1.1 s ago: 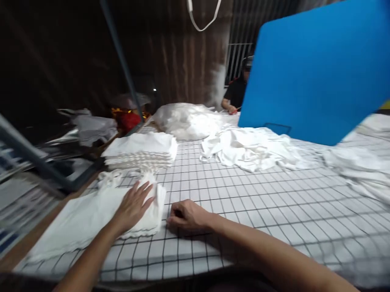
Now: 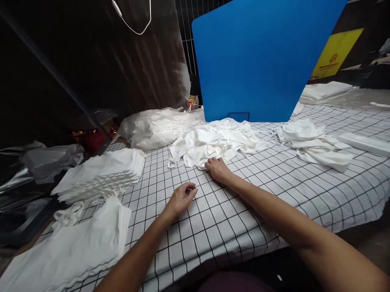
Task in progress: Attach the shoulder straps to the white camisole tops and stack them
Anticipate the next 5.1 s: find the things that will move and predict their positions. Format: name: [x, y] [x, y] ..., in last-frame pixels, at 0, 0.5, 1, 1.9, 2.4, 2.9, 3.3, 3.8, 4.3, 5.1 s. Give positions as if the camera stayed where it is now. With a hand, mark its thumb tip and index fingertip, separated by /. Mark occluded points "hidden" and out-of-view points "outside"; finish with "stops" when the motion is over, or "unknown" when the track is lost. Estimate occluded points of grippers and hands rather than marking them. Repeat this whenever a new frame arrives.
white scalloped camisole top: [210, 157] [192, 212] [194, 209] [237, 185] [193, 154] [199, 199] [202, 199] [204, 210] [213, 206] [195, 186]
left hand: [198, 189]/[197, 187] [186, 199]/[183, 200] [188, 185]/[193, 185] [178, 179]/[187, 171] [155, 153]/[156, 146] [168, 213]/[164, 207] [168, 214]/[165, 203] [166, 216]/[166, 208] [173, 187]/[169, 188] [205, 163]/[193, 149]
right hand: [207, 170]/[205, 170] [202, 216]/[198, 207] [201, 210]/[201, 200] [288, 177]/[281, 170] [234, 148]/[237, 151] [236, 202]/[237, 195] [240, 185]/[238, 184] [240, 186]/[250, 188] [243, 185]/[253, 187] [154, 142]/[163, 138]

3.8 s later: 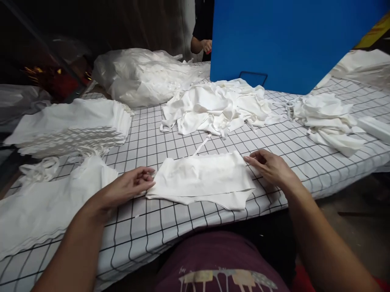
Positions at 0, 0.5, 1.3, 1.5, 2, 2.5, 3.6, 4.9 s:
white scalloped camisole top: [201, 178] [211, 175] [206, 153] [171, 91] [103, 125] [177, 202] [187, 167] [183, 177]
left hand: [159, 182]/[159, 172] [167, 151]/[162, 152] [233, 116]/[209, 94] [208, 131]/[196, 117] outside/[27, 167] [111, 232]/[114, 227] [137, 191]/[146, 187] [219, 159]/[218, 145]
right hand: [245, 158]/[253, 162] [248, 158]/[257, 161] [136, 53]/[157, 48] unknown

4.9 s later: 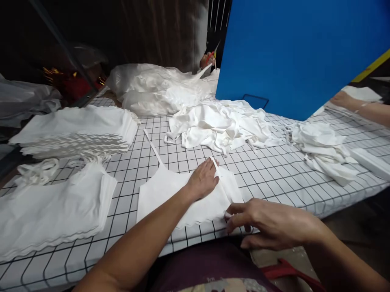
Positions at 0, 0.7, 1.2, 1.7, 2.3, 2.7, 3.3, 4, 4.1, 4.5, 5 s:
white scalloped camisole top: [183, 193] [189, 203] [195, 199] stops
left hand: [219, 177]/[219, 162] [214, 172]/[220, 157] [211, 168]/[217, 156] [212, 182]/[209, 175] [212, 181]/[208, 182] [211, 182]/[207, 182] [211, 181]/[208, 182] [211, 181]/[207, 182] [210, 181]/[206, 182] [210, 180]/[205, 181] [215, 181]/[209, 163]
right hand: [249, 250]/[234, 238] [237, 197]/[240, 203] [240, 181]/[236, 186] [219, 166]/[216, 168] [215, 177]/[216, 177] [214, 177]/[216, 178] [214, 177]/[216, 177] [213, 177]/[214, 177] [212, 177]/[212, 177] [210, 176]/[207, 169] [202, 136]/[203, 134]

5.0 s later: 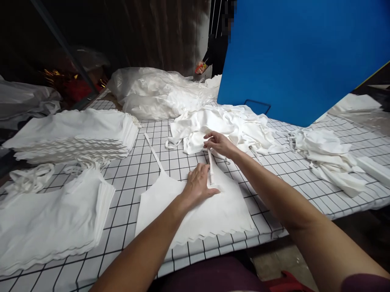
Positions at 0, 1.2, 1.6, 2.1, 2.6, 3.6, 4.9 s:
white scalloped camisole top: [198, 209] [183, 209] [185, 209] [192, 210] [194, 209] [191, 206] [192, 210]
left hand: [219, 190]/[212, 170] [175, 192]/[176, 177] [175, 192]/[175, 175] [175, 192]/[177, 176] [169, 190]/[177, 175] [164, 185]/[172, 170] [173, 200]/[170, 195]
right hand: [205, 142]/[205, 139] [144, 154]/[146, 154] [142, 161]/[149, 156] [138, 198]/[133, 195] [164, 201]/[178, 197] [188, 242]/[195, 238] [176, 191]/[181, 191]

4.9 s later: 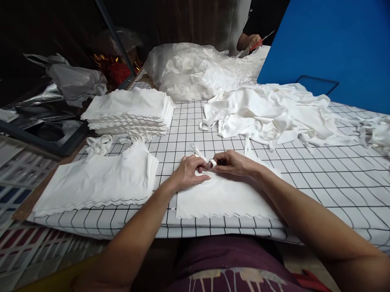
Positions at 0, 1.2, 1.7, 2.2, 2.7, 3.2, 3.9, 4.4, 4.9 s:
white scalloped camisole top: hidden hidden hidden hidden [273, 136] [385, 188] outside [276, 193] [272, 194]
left hand: [210, 178]/[207, 173] [207, 171]/[203, 175] [211, 175]/[203, 172] [211, 174]/[210, 154] [206, 167]/[206, 153] [279, 176]/[284, 160] [299, 134]/[293, 133] [212, 160]/[209, 161] [248, 189]/[236, 200]
right hand: [214, 170]/[218, 171] [206, 170]/[210, 168] [195, 127]/[197, 128] [196, 131]/[197, 131] [294, 152]/[295, 156] outside unknown

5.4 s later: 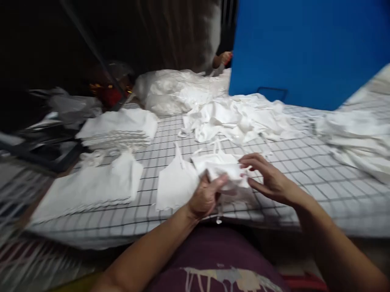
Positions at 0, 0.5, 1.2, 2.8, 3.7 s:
white scalloped camisole top: [224, 174] [225, 164] [231, 169] [202, 101] [205, 188]
left hand: [234, 176]/[237, 169] [193, 153]/[197, 155] [205, 185]/[206, 178] [132, 76]/[134, 82] [168, 194]/[162, 196]
right hand: [249, 182]/[240, 171] [263, 149]/[263, 148] [269, 150]/[269, 150] [275, 85]/[276, 90] [254, 195]/[265, 202]

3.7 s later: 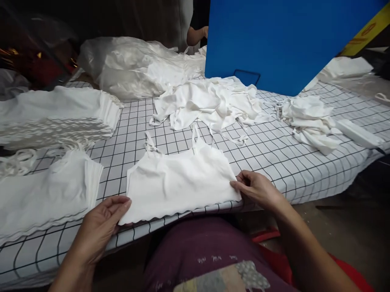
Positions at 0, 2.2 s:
white scalloped camisole top: [182, 182] [142, 85]
left hand: [136, 199]/[129, 201] outside
right hand: [231, 181]/[241, 186] [208, 134]/[203, 127]

